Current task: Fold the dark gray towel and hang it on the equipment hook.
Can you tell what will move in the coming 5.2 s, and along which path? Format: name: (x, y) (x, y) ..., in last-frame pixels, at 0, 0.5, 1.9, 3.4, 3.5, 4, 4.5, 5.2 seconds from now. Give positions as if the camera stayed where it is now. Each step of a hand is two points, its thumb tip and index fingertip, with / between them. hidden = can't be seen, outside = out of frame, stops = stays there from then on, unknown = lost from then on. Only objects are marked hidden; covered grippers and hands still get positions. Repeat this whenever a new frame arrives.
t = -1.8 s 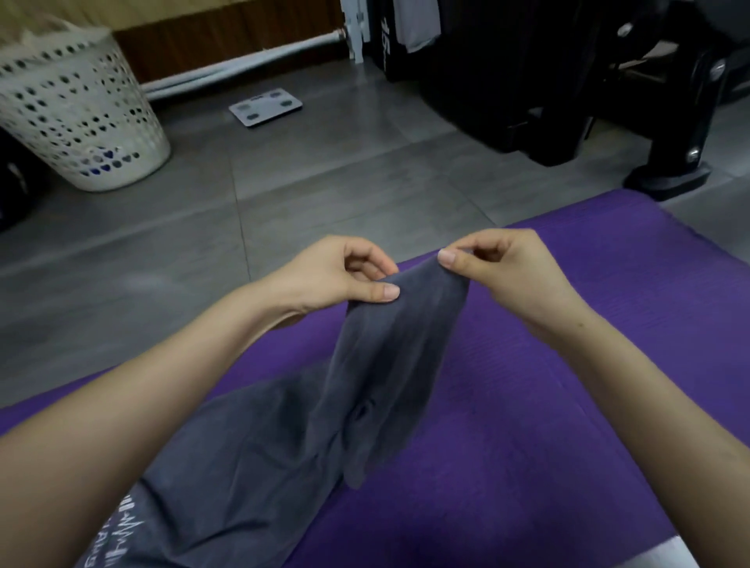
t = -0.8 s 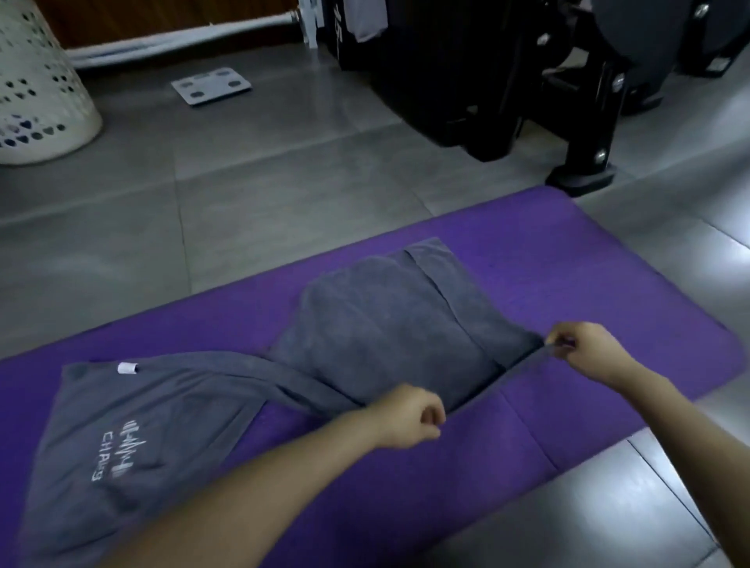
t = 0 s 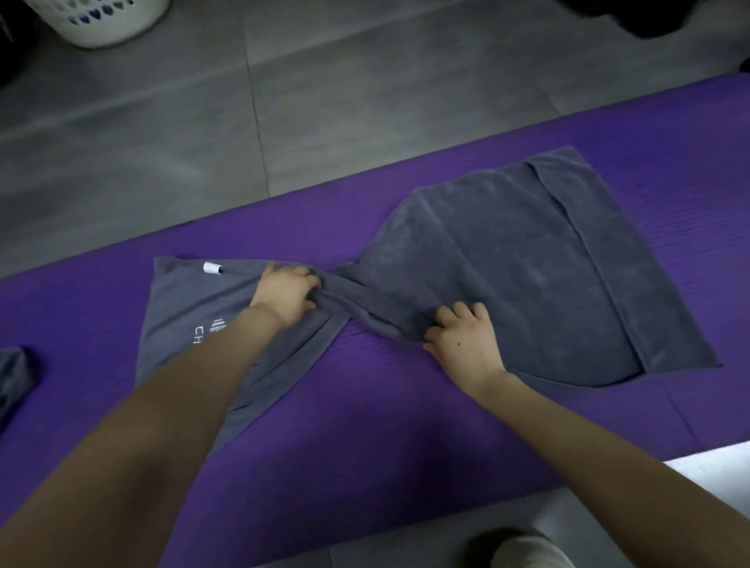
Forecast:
dark gray towel with white logo: (393, 293) (411, 329) (345, 345) (316, 381) (307, 347) (291, 325) (315, 357) (301, 363)
left hand: (314, 297)/(316, 281) (296, 399)/(304, 388) (173, 475)/(176, 471) (71, 345)/(69, 336) (52, 301)/(50, 291) (116, 459)/(97, 454) (24, 510)/(17, 498) (283, 438)/(289, 430)
right hand: (432, 344)/(442, 354) (483, 399)/(484, 397) (300, 421)/(294, 416) (231, 290)/(237, 277) (209, 248)/(216, 238) (255, 396)/(270, 378) (302, 474)/(270, 467) (457, 434)/(469, 419)

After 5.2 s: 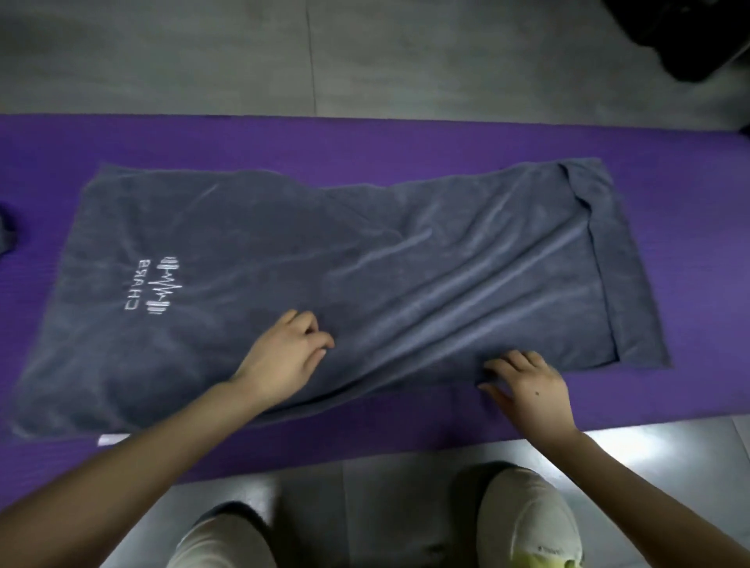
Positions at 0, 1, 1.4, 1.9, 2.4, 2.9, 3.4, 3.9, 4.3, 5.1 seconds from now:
dark gray towel with white logo: (346, 287) (372, 316) (367, 326) (391, 298) (375, 281) (371, 292) (395, 286) (412, 300) (411, 296) (402, 293)
left hand: (317, 355)/(326, 348) (341, 186)/(335, 174) (335, 186)/(329, 182) (367, 217)/(373, 205) (461, 297)/(479, 277) (418, 316)/(438, 291) (494, 226)/(486, 201) (500, 236)/(482, 216) (499, 235)/(483, 212) (395, 231)/(388, 236)
right hand: (484, 378)/(491, 370) (468, 201)/(471, 186) (462, 176)/(468, 172) (510, 240)/(515, 225) (598, 341)/(608, 318) (658, 347)/(663, 327) (633, 238)/(639, 232) (614, 166)/(631, 166) (619, 159)/(623, 165) (475, 282)/(469, 286)

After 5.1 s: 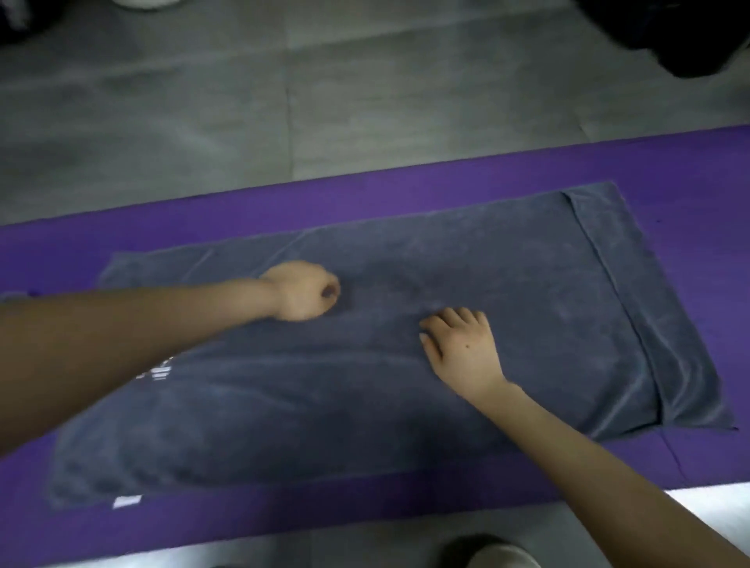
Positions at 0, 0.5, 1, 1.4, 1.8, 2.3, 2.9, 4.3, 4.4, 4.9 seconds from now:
dark gray towel with white logo: (381, 345) (381, 345) (319, 342) (321, 347) (298, 359) (381, 354) (466, 345) (490, 338) (505, 341) (481, 321)
left hand: (335, 291)/(336, 294) (8, 441)/(18, 439) (59, 433)/(50, 430) (61, 434)/(50, 430) (49, 430)/(37, 429) (115, 398)/(102, 396) (544, 354)/(558, 346) (638, 119)/(625, 128) (662, 142)/(653, 153) (482, 290)/(478, 279)
right hand: (427, 333)/(428, 336) (205, 322)/(205, 305) (99, 270)/(105, 241) (107, 261)/(121, 236) (88, 265)/(97, 261) (274, 256)/(271, 257) (564, 183)/(559, 177) (701, 327)/(709, 334) (717, 329)/(733, 339) (642, 375)/(658, 357)

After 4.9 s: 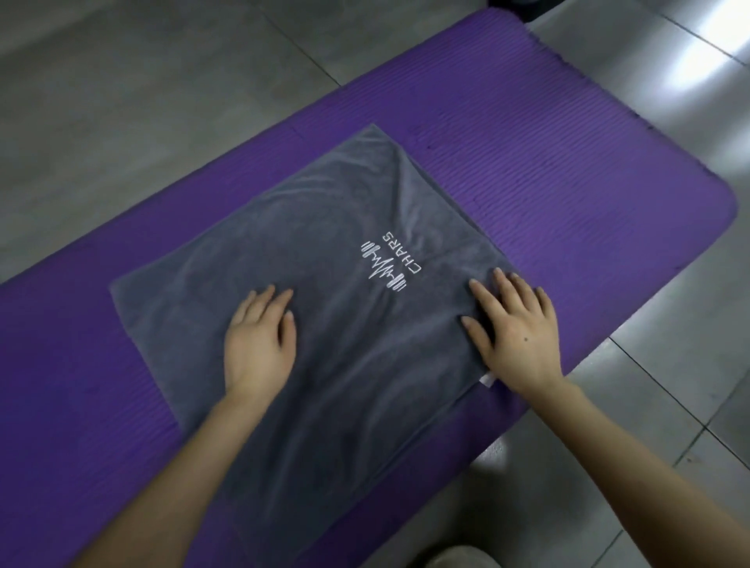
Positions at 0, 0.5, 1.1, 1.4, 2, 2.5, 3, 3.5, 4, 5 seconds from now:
dark gray towel with white logo: (322, 328) (312, 332) (320, 320) (322, 321) (276, 372) (260, 380) (270, 368) (272, 368) (256, 392) (141, 484)
left hand: (285, 314)/(284, 297) (322, 449)/(310, 401) (362, 518)/(376, 515) (372, 463)/(380, 429) (237, 424)/(253, 411) (249, 433)/(259, 425) (282, 412)/(278, 407) (290, 409)/(276, 392) (235, 484)/(216, 482) outside
right hand: (469, 317)/(479, 288) (475, 333)/(483, 294) (528, 321)/(545, 311) (538, 322)/(546, 319) (371, 355)/(353, 297) (300, 426)/(299, 399) (225, 314)/(239, 276) (241, 289)/(239, 251) (186, 346)/(183, 313) (298, 433)/(307, 437)

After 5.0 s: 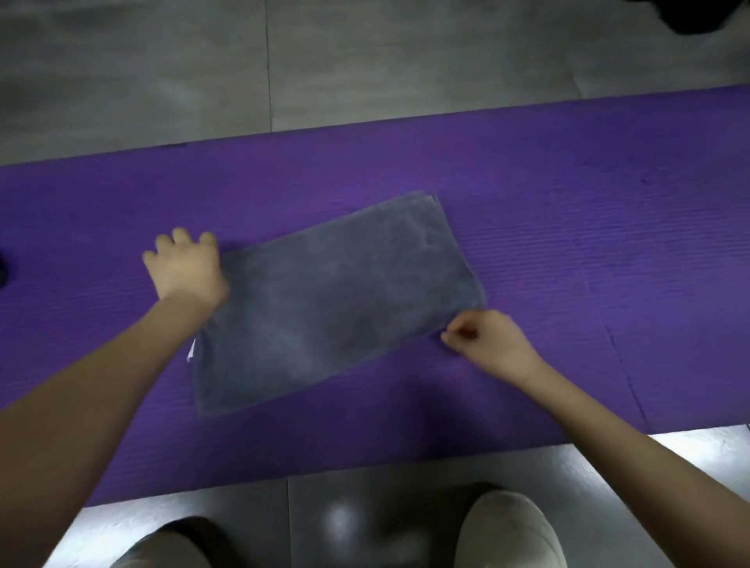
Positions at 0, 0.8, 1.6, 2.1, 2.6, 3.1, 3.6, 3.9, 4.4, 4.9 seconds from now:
dark gray towel with white logo: (334, 299) (358, 315) (360, 317) (359, 302) (352, 309) (360, 339) (362, 306) (364, 304) (365, 301) (380, 288)
left hand: (204, 272)/(197, 249) (321, 372)/(322, 372) (288, 259)/(279, 247) (280, 252)/(270, 245) (263, 397)/(278, 356) (219, 341)/(226, 338) (242, 270)/(238, 262) (348, 321)/(357, 296) (378, 348)/(377, 308) (381, 243)/(380, 245)
right hand: (442, 334)/(446, 341) (481, 318)/(506, 302) (469, 246)/(477, 237) (462, 234)/(471, 221) (450, 376)/(436, 359) (498, 342)/(485, 333) (478, 257)/(474, 253) (409, 336)/(404, 303) (417, 317)/(416, 311) (460, 226)/(478, 217)

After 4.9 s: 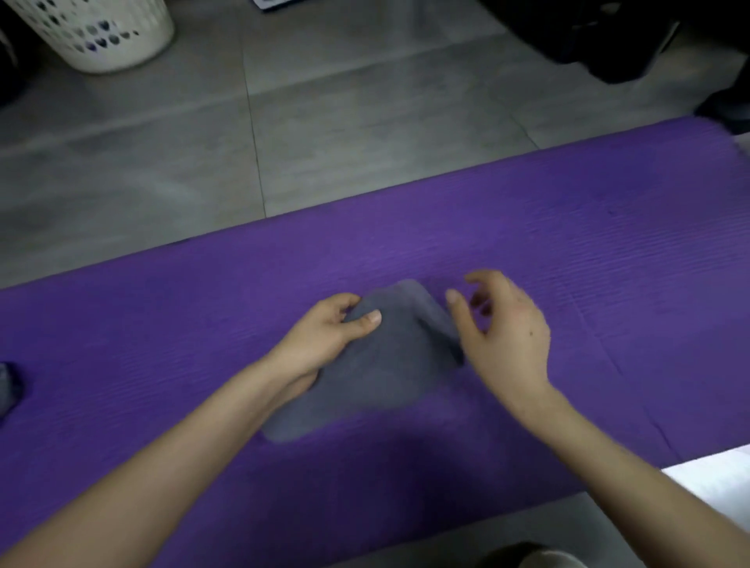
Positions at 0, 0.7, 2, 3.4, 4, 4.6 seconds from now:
dark gray towel with white logo: (387, 357) (404, 333) hidden hidden hidden hidden
left hand: (381, 314)/(381, 315) (380, 329)/(357, 255) unknown
right hand: (451, 289)/(466, 277) (426, 298)/(440, 238) unknown

